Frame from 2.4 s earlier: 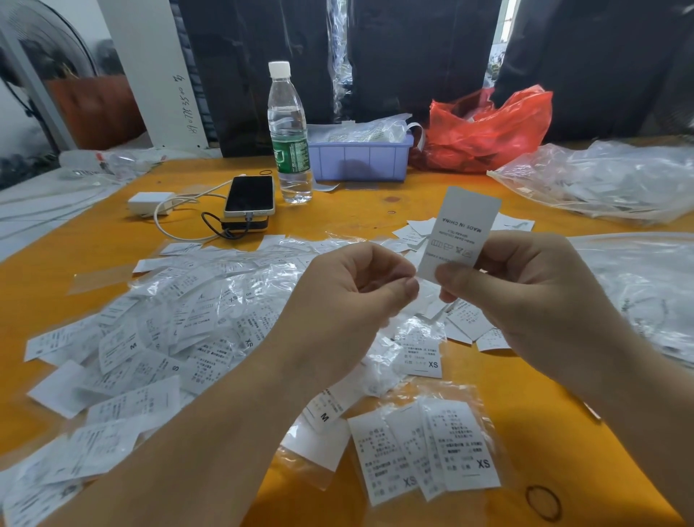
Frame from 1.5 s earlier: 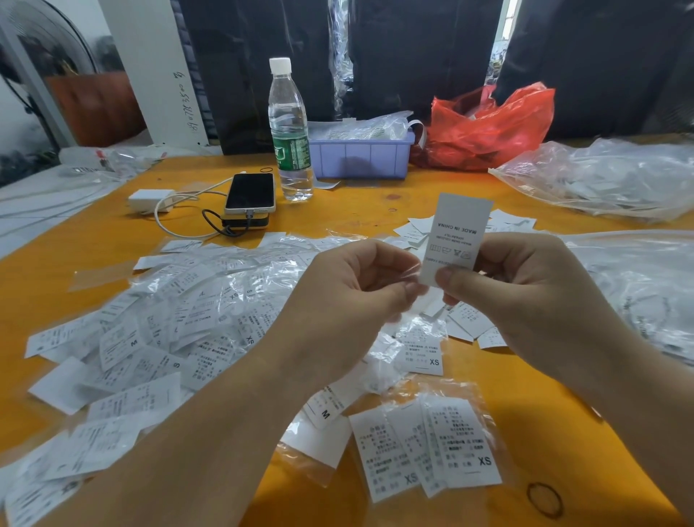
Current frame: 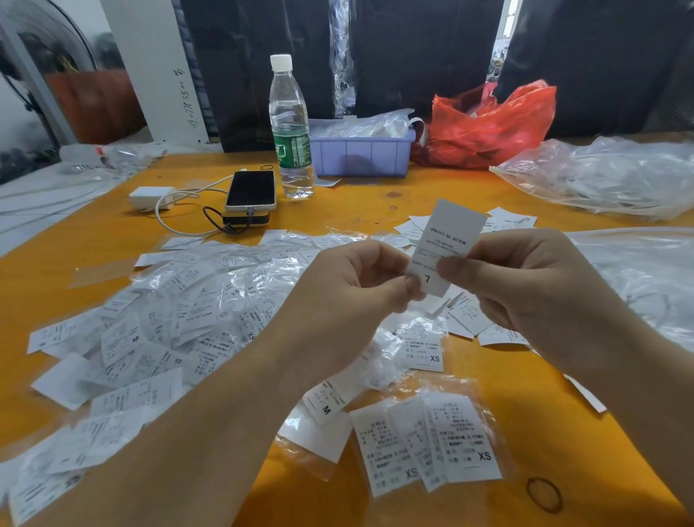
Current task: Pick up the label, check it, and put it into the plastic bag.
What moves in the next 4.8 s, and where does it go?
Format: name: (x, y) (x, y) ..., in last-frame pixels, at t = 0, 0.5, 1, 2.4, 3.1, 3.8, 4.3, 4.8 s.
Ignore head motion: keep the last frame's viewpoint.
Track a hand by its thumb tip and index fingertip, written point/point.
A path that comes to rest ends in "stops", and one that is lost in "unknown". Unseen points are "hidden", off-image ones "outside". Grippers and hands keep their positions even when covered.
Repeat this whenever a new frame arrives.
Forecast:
white paper label, size L: (446, 247) (440, 252) (418, 273) (349, 263) hidden hidden hidden hidden
small clear plastic bag: (406, 283) (402, 280) (412, 276) (348, 264) hidden hidden hidden hidden
white paper label, size S: hidden hidden hidden (416, 293) (416, 293) (412, 297) (399, 284) (404, 264)
left hand: (421, 283)/(427, 279) (419, 278)/(422, 275) (420, 269)/(422, 269) (355, 239)/(357, 237) (376, 286)/(386, 280) (389, 304)/(394, 295) (399, 272)/(400, 272) (395, 274)/(405, 266)
right hand: (440, 262)/(423, 264) (451, 252)/(430, 261) (436, 260)/(436, 271) (430, 270)/(427, 279) (429, 304)/(432, 277) (431, 289)/(428, 281) (407, 282)/(415, 292) (387, 304)/(381, 295)

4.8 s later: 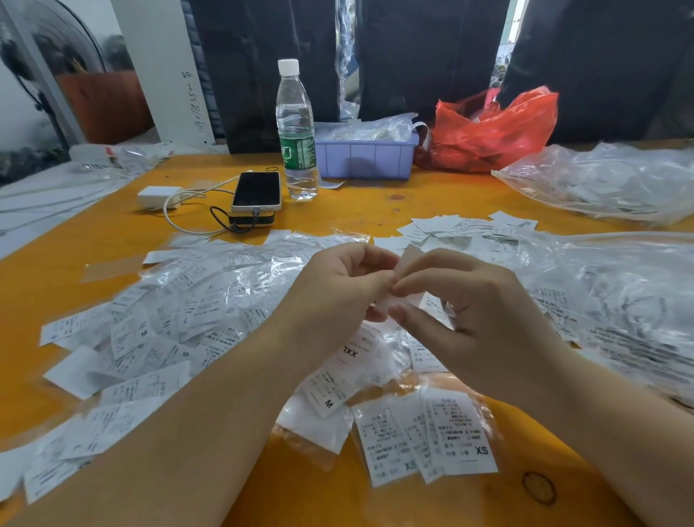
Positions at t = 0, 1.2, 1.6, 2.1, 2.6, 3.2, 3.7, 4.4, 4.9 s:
white paper label, size S: (406, 264) (419, 243) (399, 244) (421, 247) (434, 241) (445, 245) (451, 242) (462, 234) (445, 249)
small clear plastic bag: (395, 302) (438, 306) (430, 291) (438, 297) (421, 291) (392, 289) (396, 287) stops
left hand: (397, 274)/(407, 266) (412, 277)/(443, 273) (423, 271)/(418, 280) (426, 287)/(421, 284) (420, 274)/(418, 278) (380, 260)/(387, 264) (394, 257)/(398, 269) (383, 253)/(390, 260) (398, 263)/(400, 267)
right hand: (389, 302)/(384, 293) (463, 222)/(372, 252) (457, 227)/(397, 253) (428, 250)/(414, 292) (463, 242)/(455, 244) (453, 263)/(462, 227) (465, 242)/(466, 245) (472, 228)/(469, 231) (454, 242)/(453, 249)

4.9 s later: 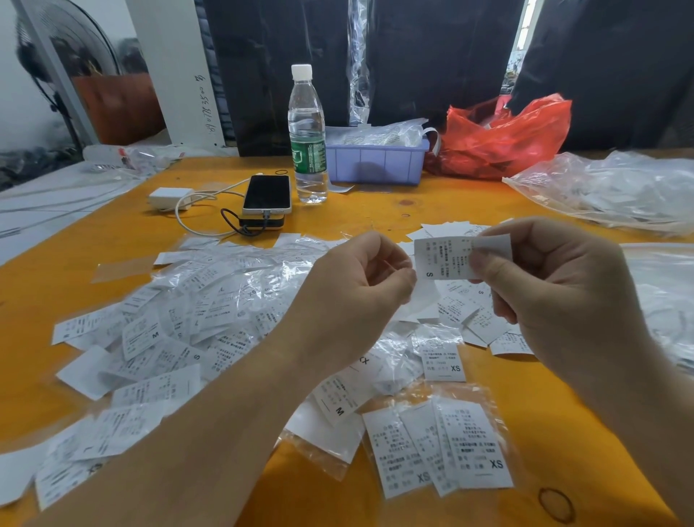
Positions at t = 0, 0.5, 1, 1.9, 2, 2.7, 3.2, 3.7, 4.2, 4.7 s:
white paper label, size S: (462, 258) (469, 251) (458, 261) (480, 264) (477, 264) (461, 281) (460, 282) (460, 269) (446, 277) (409, 301)
small clear plastic bag: (413, 293) (407, 287) (403, 288) (413, 285) (414, 285) (417, 318) (409, 308) (414, 309) (413, 306) (404, 307)
left hand: (412, 270)/(414, 274) (410, 260)/(411, 276) (412, 265)/(413, 279) (428, 256)/(420, 285) (430, 255)/(418, 286) (445, 295)/(433, 301) (438, 290)/(430, 297) (444, 300)/(432, 277) (435, 297)/(429, 274) (432, 292)/(428, 268)
right hand: (470, 250)/(469, 257) (478, 241)/(476, 247) (468, 251)/(464, 259) (454, 278)/(448, 272) (461, 283)/(444, 278) (435, 312)/(433, 305) (432, 312)/(431, 298) (452, 296)/(436, 284) (457, 273)/(451, 281) (440, 281)/(441, 289)

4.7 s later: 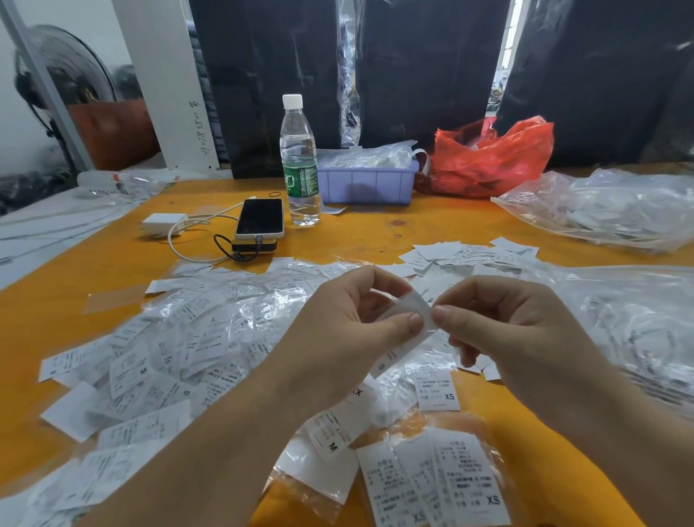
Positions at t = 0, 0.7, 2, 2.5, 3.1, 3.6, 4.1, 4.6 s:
white paper label, size XS: hidden (384, 336) (414, 341) (412, 338) (409, 334) (428, 348) (427, 352) (430, 342)
left hand: (422, 322)/(417, 297) (353, 307)/(344, 295) (391, 323)/(433, 330) (420, 309)/(449, 315) (425, 333)/(446, 303) (442, 352)/(479, 335) (437, 358)/(474, 342) (444, 344)/(482, 298)
right hand: (430, 311)/(430, 319) (450, 304)/(447, 316) (421, 335)/(407, 321) (432, 338)/(422, 297) (441, 353)/(421, 323) (644, 298)/(614, 294) (654, 346)/(622, 322) (670, 362)/(629, 311)

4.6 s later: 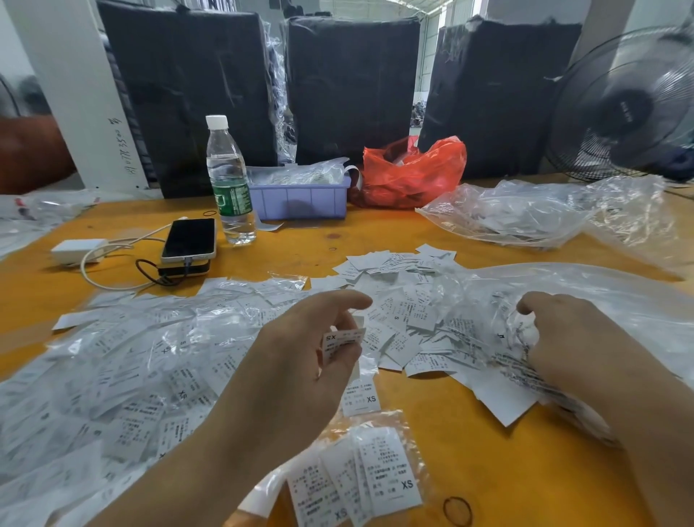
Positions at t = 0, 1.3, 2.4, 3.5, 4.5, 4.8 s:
white paper label, size XS: (343, 347) (340, 346) (306, 344) (298, 346) (317, 353) (303, 331)
small clear plastic bag: hidden (380, 308) (339, 314) (329, 332) (344, 328) (342, 301)
left hand: (358, 347)/(381, 302) (358, 333)/(368, 292) (315, 306)/(322, 312) (306, 315)/(314, 324) (340, 329)/(348, 332) (318, 302)/(322, 273)
right hand: (548, 341)/(519, 301) (414, 357)/(417, 292) (364, 342)/(363, 316) (366, 355)/(345, 337) (334, 337)/(330, 331) (348, 315)/(356, 334)

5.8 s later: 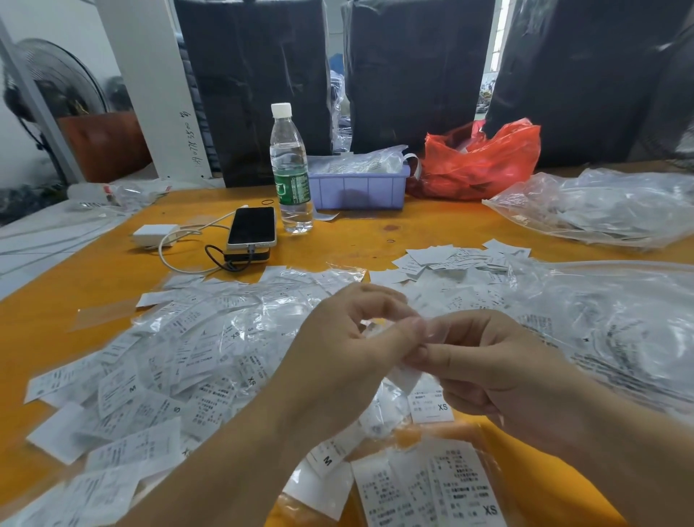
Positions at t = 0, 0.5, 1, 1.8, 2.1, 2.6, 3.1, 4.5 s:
white paper label, size XS: (395, 359) (391, 342) (396, 361) (424, 326) (433, 314) (454, 299) stops
small clear plastic bag: (416, 346) (406, 313) (399, 326) (415, 330) (407, 331) (401, 328) stops
left hand: (427, 316)/(429, 325) (392, 283)/(378, 293) (402, 287)/(377, 298) (429, 344)/(425, 313) (408, 325)/(413, 307) (402, 308)/(405, 292) (416, 326)/(411, 291) (425, 327)/(415, 285)
right hand: (407, 370)/(400, 376) (421, 362)/(425, 343) (405, 353)/(393, 366) (408, 328)/(418, 340) (418, 316)/(435, 322) (451, 315)/(434, 284) (439, 307)/(441, 283) (439, 308)/(441, 285)

